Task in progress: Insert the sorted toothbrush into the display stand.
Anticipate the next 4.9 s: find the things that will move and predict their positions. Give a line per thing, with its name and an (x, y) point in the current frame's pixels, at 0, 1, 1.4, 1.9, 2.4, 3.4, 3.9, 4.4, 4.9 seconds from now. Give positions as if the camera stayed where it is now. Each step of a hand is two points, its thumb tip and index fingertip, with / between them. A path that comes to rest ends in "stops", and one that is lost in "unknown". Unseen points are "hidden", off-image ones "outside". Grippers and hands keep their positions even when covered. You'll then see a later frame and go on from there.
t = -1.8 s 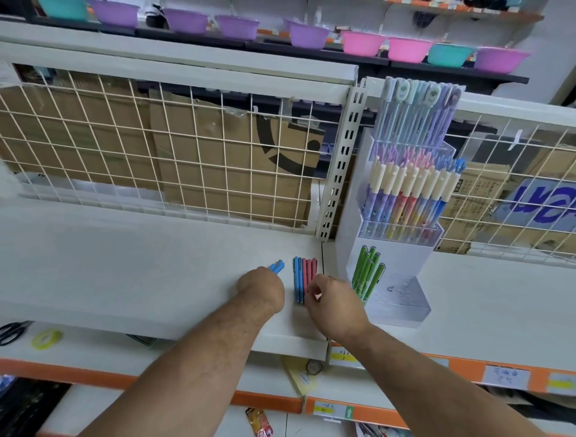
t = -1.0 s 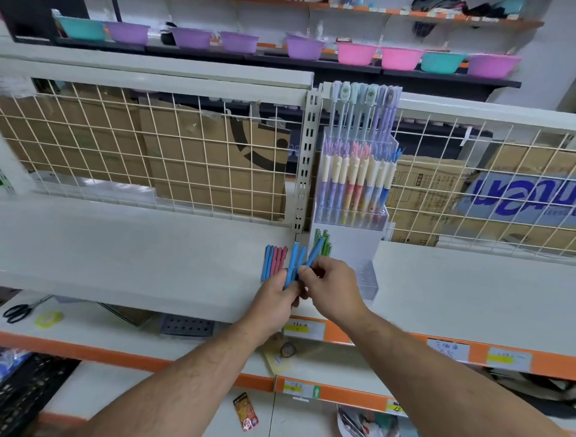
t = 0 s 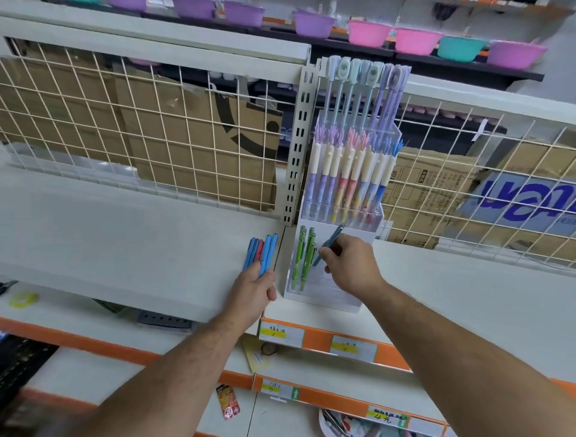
blue pen-like toothbrush: (328, 246) (317, 250) stops
blue pen-like toothbrush: (271, 252) (275, 255) (285, 270) (341, 257) (328, 249) (318, 258) stops
blue pen-like toothbrush: (265, 255) (268, 255) (274, 268) (256, 257) (255, 260) (260, 265) (268, 269) (285, 272) (336, 263)
left hand: (270, 270)/(274, 277) (273, 278)/(273, 283) (275, 290)/(284, 296) (259, 259)/(273, 268) (259, 262)/(269, 272) (262, 267)/(270, 281) (270, 272)/(277, 286) (287, 287)/(288, 301) (271, 282)/(269, 263)
right hand: (324, 245)/(323, 249) (319, 255)/(322, 248) (302, 291)/(308, 291) (340, 245)/(344, 256) (326, 241)/(330, 250) (314, 258)/(320, 264) (321, 264)/(324, 251) (313, 280)/(317, 288) (338, 250)/(342, 260)

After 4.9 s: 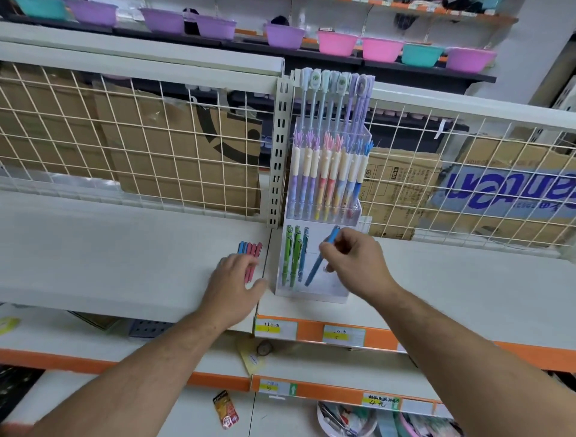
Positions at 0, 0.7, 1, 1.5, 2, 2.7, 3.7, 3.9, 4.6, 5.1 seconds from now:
blue pen-like toothbrush: (322, 256) (308, 257) (304, 260) stops
blue pen-like toothbrush: (244, 249) (244, 249) (244, 249) (244, 249) (244, 249) (244, 249) (244, 249) (244, 249) (228, 248) (245, 246)
blue pen-like toothbrush: (240, 249) (240, 249) (240, 249) (240, 249) (240, 249) (240, 249) (240, 249) (240, 249) (223, 247) (240, 251)
left hand: (263, 280)/(260, 263) (261, 296)/(250, 274) (262, 295)/(251, 274) (261, 296)/(252, 275) (261, 296)/(251, 274) (261, 296)/(251, 275) (244, 273)/(234, 259) (236, 266)/(226, 255) (215, 271)/(217, 262) (244, 271)/(243, 272)
right hand: (323, 244)/(327, 253) (309, 249)/(314, 255) (302, 254)/(310, 261) (304, 254)/(309, 261) (301, 257)/(307, 262) (301, 257)/(306, 261) (258, 291)/(262, 280) (246, 284)/(246, 270) (240, 279)/(241, 280) (245, 262)/(245, 263)

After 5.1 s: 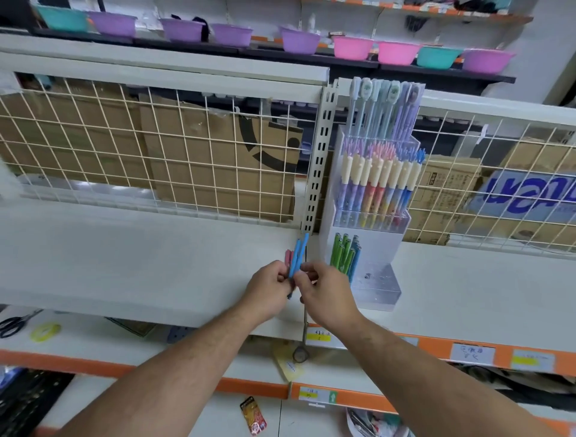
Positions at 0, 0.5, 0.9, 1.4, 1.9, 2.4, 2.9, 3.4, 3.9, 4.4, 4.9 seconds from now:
blue pen-like toothbrush: (301, 255) (370, 277) (378, 252) (367, 252) (359, 265) stops
blue pen-like toothbrush: (294, 260) (311, 273) (305, 274) (306, 276) (307, 276) (308, 278) (330, 276) (382, 266) (374, 259) (372, 258) (362, 270)
left hand: (293, 280)/(293, 281) (312, 280)/(312, 284) (308, 280)/(308, 282) (309, 280)/(311, 282) (310, 282)/(310, 283) (310, 285)/(313, 285) (329, 292)/(332, 290) (324, 285)/(318, 272) (306, 295)/(285, 275) stops
right hand: (299, 271)/(297, 272) (367, 280)/(373, 289) (376, 253)/(379, 255) (365, 252)/(368, 253) (358, 266)/(361, 269) (357, 268)/(357, 267) (361, 285)/(365, 288) (380, 256)/(387, 268) (372, 249)/(377, 260) (368, 250)/(374, 259) (359, 263)/(363, 268)

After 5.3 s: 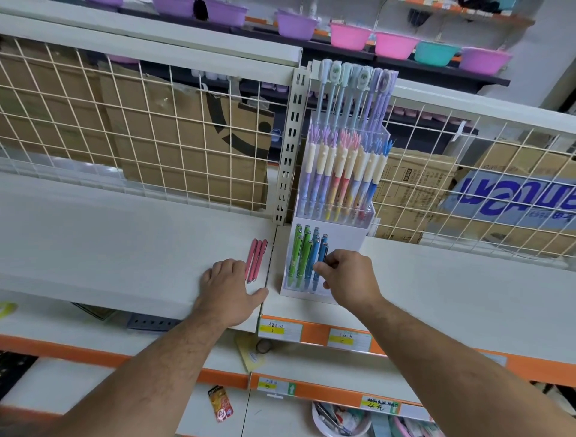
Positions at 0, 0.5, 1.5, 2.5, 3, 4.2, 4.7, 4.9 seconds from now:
pink pen-like toothbrush: (260, 259) (260, 259) (248, 247) (243, 257) (252, 254) (356, 245) (336, 243) (333, 251)
pink pen-like toothbrush: (256, 260) (256, 260) (230, 240) (224, 242) (227, 236) (322, 283) stops
pink pen-like toothbrush: (250, 259) (250, 259) (217, 235) (211, 241) (210, 239) (331, 289) (318, 287) (317, 286)
left hand: (265, 286)/(247, 269) (263, 283)/(247, 269) (244, 259)/(236, 260) (222, 267)/(228, 262) (239, 257)/(239, 264) (311, 301)/(308, 291) (314, 301)/(312, 292) (313, 301)/(312, 295)
right hand: (315, 261)/(320, 268) (307, 281)/(314, 290) (253, 272)/(251, 272) (253, 272)/(255, 275) (253, 273)/(254, 278) (352, 241)/(354, 245) (335, 238)/(337, 242) (331, 247)/(334, 252)

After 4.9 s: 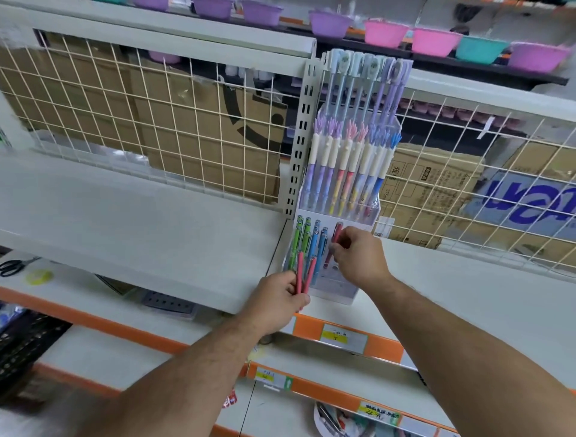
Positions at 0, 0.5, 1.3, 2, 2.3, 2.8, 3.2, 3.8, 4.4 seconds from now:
pink pen-like toothbrush: (310, 275) (310, 274) (349, 259) (337, 240) (338, 240) (334, 250) (329, 254) stops
pink pen-like toothbrush: (300, 273) (302, 276) (307, 277) (310, 275) (309, 275) (309, 275) (310, 275) (312, 274) (349, 246)
left hand: (310, 294)/(308, 288) (310, 296)/(311, 291) (312, 297)/(316, 292) (312, 295)/(317, 290) (312, 295)/(317, 290) (313, 295)/(317, 289) (313, 295)/(316, 290) (314, 294)/(318, 300) (288, 303)/(283, 295)
right hand: (332, 242)/(335, 247) (332, 249)/(331, 249) (349, 257)/(352, 265) (338, 235)/(339, 243) (338, 236)/(339, 244) (330, 252)/(332, 258) (328, 252)/(331, 258) (309, 286)/(312, 289) (353, 242)/(353, 248)

